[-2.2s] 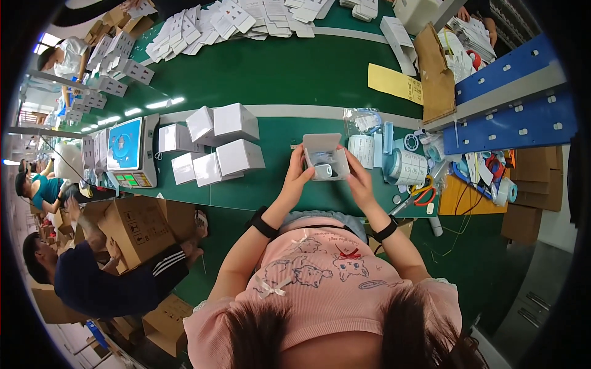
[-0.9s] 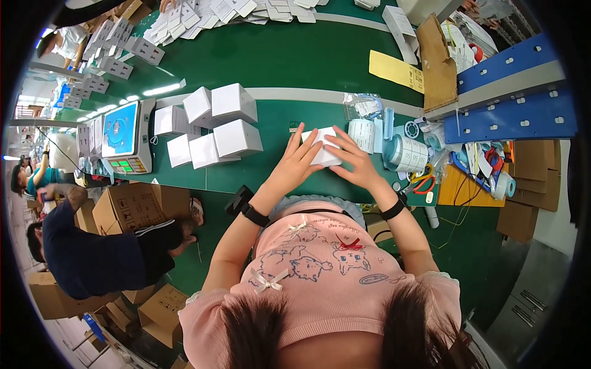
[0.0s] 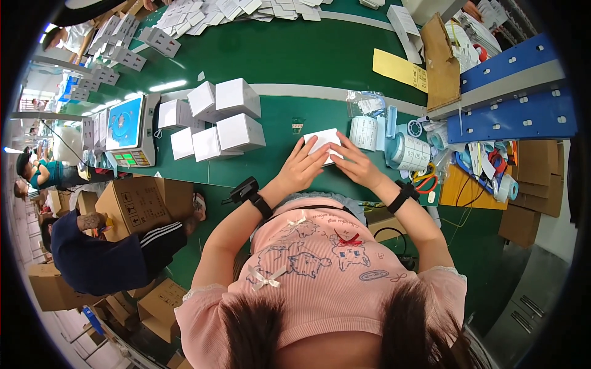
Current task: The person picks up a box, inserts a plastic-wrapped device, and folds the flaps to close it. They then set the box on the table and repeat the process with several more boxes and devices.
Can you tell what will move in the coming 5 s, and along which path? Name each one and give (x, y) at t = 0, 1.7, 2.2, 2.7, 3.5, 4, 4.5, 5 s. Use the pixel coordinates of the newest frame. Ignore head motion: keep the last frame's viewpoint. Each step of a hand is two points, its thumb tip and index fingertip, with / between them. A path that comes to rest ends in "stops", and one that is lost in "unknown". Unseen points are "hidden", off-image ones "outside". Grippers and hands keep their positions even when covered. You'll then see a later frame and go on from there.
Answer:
white product box: (322, 147) (322, 150) (315, 132) (269, 108) stops
white product box: (162, 42) (162, 42) (162, 42) (162, 42) outside (335, 90) (341, 127) (327, 135)
left hand: (318, 166)/(325, 151) (299, 140)/(306, 121) (302, 143)/(307, 130) (268, 158)/(270, 148) (249, 154)/(246, 142) (353, 159)/(324, 108) (331, 160)/(312, 117) (321, 158)/(319, 139)
right hand: (338, 162)/(330, 154) (320, 150)/(330, 106) (313, 148)/(322, 112) (286, 128)/(282, 84) (253, 5)/(261, 1) (345, 145)/(347, 132) (372, 167)/(377, 143) (335, 153)/(333, 142)

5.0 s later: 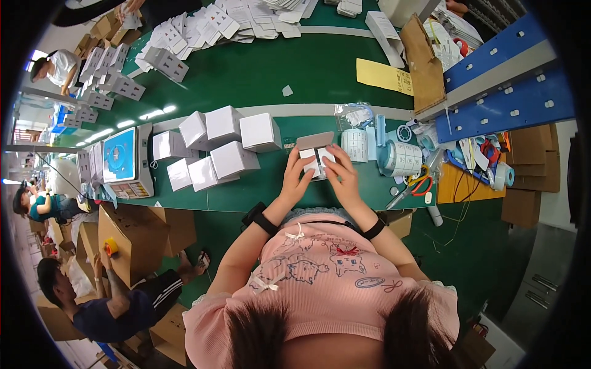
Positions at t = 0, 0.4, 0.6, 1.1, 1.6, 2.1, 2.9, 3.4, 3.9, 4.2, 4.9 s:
white product box: (317, 158) (320, 164) (319, 164) (320, 161) (318, 162) (317, 163) (322, 161) (267, 161) (266, 167) (264, 166) (263, 162)
white product box: (168, 64) (168, 64) (168, 64) (168, 64) (168, 64) (168, 64) (168, 64) (168, 64) (168, 64) (184, 38) (321, 146)
left hand: (315, 173)/(311, 155) (314, 177)/(318, 161) (317, 183)/(322, 160) (316, 178)/(323, 157) (315, 179)/(319, 158) (316, 184)/(314, 179) (316, 181)/(317, 177) (271, 182)/(274, 172) (270, 190)/(272, 179) (274, 190)/(275, 181) (333, 172)/(310, 141)
right hand: (328, 168)/(325, 158) (332, 171)/(333, 150) (331, 178)/(325, 160) (333, 174)/(325, 167) (335, 178)/(327, 172) (333, 179)/(332, 176) (319, 179)/(324, 143) (285, 176)/(287, 148) (237, 54)/(247, 19) (239, 48)/(256, 12) (339, 185)/(357, 148)

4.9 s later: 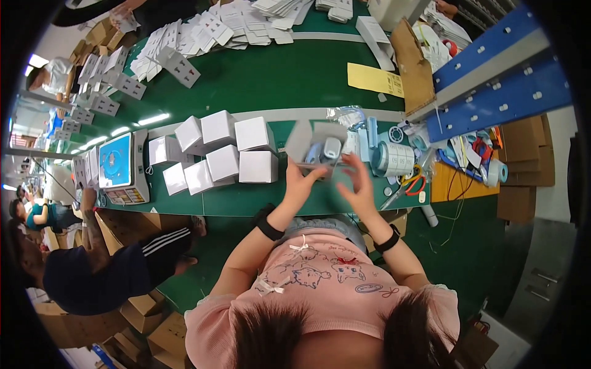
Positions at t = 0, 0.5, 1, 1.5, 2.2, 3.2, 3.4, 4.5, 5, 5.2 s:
white product box: (316, 148) (323, 170) (325, 176) (326, 176) (328, 178) (325, 174) (328, 174) (276, 131) stops
white product box: (180, 67) (180, 67) (180, 67) (180, 67) (180, 67) (180, 67) (180, 67) (180, 67) (342, 93) (336, 146)
left hand: (328, 174)/(304, 144) (311, 174)/(302, 150) (313, 188)/(316, 172) (319, 189)/(322, 170) (320, 188)/(324, 176) (319, 193)/(324, 188) (322, 187)/(323, 174) (276, 175)/(272, 154) (327, 164)/(298, 124) (345, 164)/(311, 123)
right hand: (334, 187)/(350, 150) (328, 191)/(336, 165) (326, 182)/(334, 161) (331, 187)/(327, 168) (336, 187)/(328, 177) (334, 190)/(332, 177) (329, 188)/(335, 157) (282, 69)/(301, 35) (321, 99)/(351, 67) (331, 180)/(355, 134)

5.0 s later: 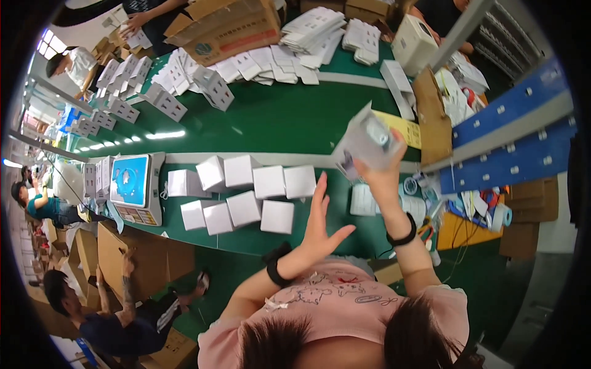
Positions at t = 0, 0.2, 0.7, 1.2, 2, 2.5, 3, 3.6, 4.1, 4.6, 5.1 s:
white product box: (277, 217) (277, 217) (277, 217) (277, 217) (277, 217) (277, 217) (279, 213) (242, 216) (231, 218) stops
white product box: (365, 143) (371, 212) (359, 231) (358, 240) (361, 239) (358, 242) (330, 224) (271, 225) (260, 226) stops
white product box: (214, 89) (214, 89) (214, 89) (214, 89) (214, 89) (214, 89) (214, 89) (214, 89) (214, 89) (317, 71) (418, 217)
white product box: (166, 101) (166, 101) (166, 101) (166, 101) (166, 101) (166, 101) (166, 101) (166, 101) (166, 101) (246, 90) (271, 94)
white product box: (244, 208) (244, 208) (244, 208) (244, 208) (244, 208) (244, 208) (244, 208) (214, 206) (206, 208) stops
white product box: (218, 219) (218, 219) (218, 219) (218, 219) (218, 219) (218, 219) (218, 219) (190, 214) (182, 213) stops
white product box: (193, 215) (193, 215) (193, 215) (193, 215) (193, 215) (193, 215) (193, 215) (170, 210) (162, 209) stops
left hand: (349, 224)/(326, 182) (365, 222)/(337, 180) (335, 230)/(323, 201) (338, 229)/(335, 206) (343, 238)/(346, 223) (339, 240)/(347, 230) (311, 242)/(308, 226) (244, 232)/(238, 215) (227, 226)/(217, 204) (249, 102)/(212, 79) (271, 106)/(254, 66)
right hand: (350, 159)/(382, 128) (349, 235)/(377, 194) (346, 241)/(354, 210) (348, 228)/(355, 209) (355, 236)/(350, 227) (357, 241)/(351, 234) (323, 233)/(337, 199) (275, 234)/(289, 205) (317, 106)/(334, 74) (320, 99)/(337, 77) (397, 234)/(414, 218)

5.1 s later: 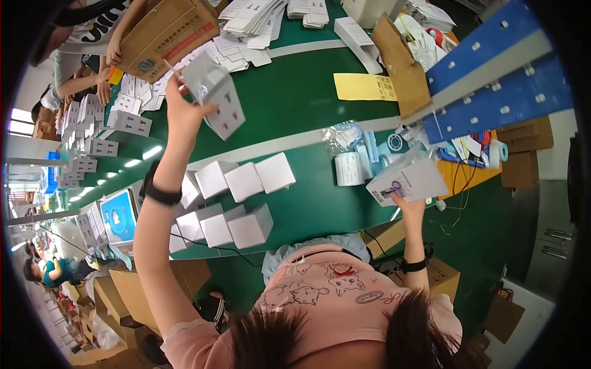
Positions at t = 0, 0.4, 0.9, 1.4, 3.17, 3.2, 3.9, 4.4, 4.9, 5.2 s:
white product box: (406, 178) (380, 176) (380, 185) (380, 185) (380, 185) (380, 185) (344, 201) (339, 204) (341, 208) (333, 202)
white product box: (214, 94) (320, 209) (310, 186) (316, 206) (299, 208) (293, 207) (270, 212) stops
left hand: (215, 108)/(186, 75) (315, 238)/(307, 182) (303, 205)/(298, 180) (316, 204)/(302, 186) (300, 220)/(299, 206) (296, 219)/(294, 206) (338, 211)/(330, 185) (341, 209)/(331, 178) (335, 226)/(334, 199) (329, 207)/(315, 183)
right hand: (390, 196)/(404, 176) (366, 195)/(379, 179) (346, 200)/(342, 187) (325, 207)/(325, 190) (364, 220)/(380, 206) (371, 216)/(394, 202) (354, 224)/(369, 199) (344, 210)/(349, 188) (340, 206)/(347, 188) (354, 197)/(353, 184)

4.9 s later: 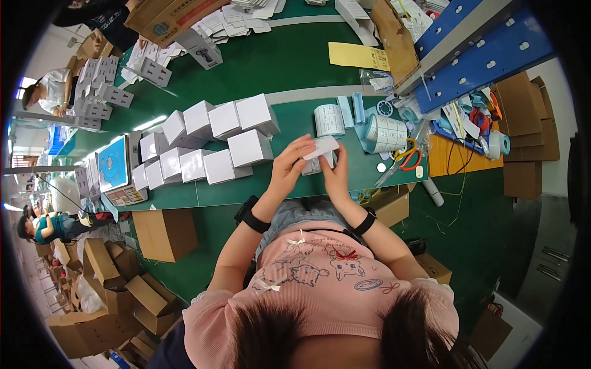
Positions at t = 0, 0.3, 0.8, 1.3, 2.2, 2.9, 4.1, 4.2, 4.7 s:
white product box: (319, 155) (313, 150) (305, 157) (305, 157) (301, 155) (300, 153) (298, 152) (298, 151) (299, 156)
white product box: (201, 49) (201, 49) (201, 49) (255, 26) (358, 141) stops
left hand: (309, 169)/(311, 141) (309, 156)/(297, 131) (306, 164)/(289, 142) (301, 160)/(293, 139) (297, 158)/(289, 141) (299, 172)/(299, 148) (297, 172)/(298, 155) (296, 172)/(297, 156) (295, 176)/(299, 165)
right hand: (321, 158)/(330, 142) (335, 148)/(335, 135) (231, 49)/(235, 20) (263, 46)/(274, 15) (322, 170)/(324, 152) (314, 169)/(308, 143) (315, 166)/(307, 159) (315, 166)/(307, 159) (316, 174)/(310, 166)

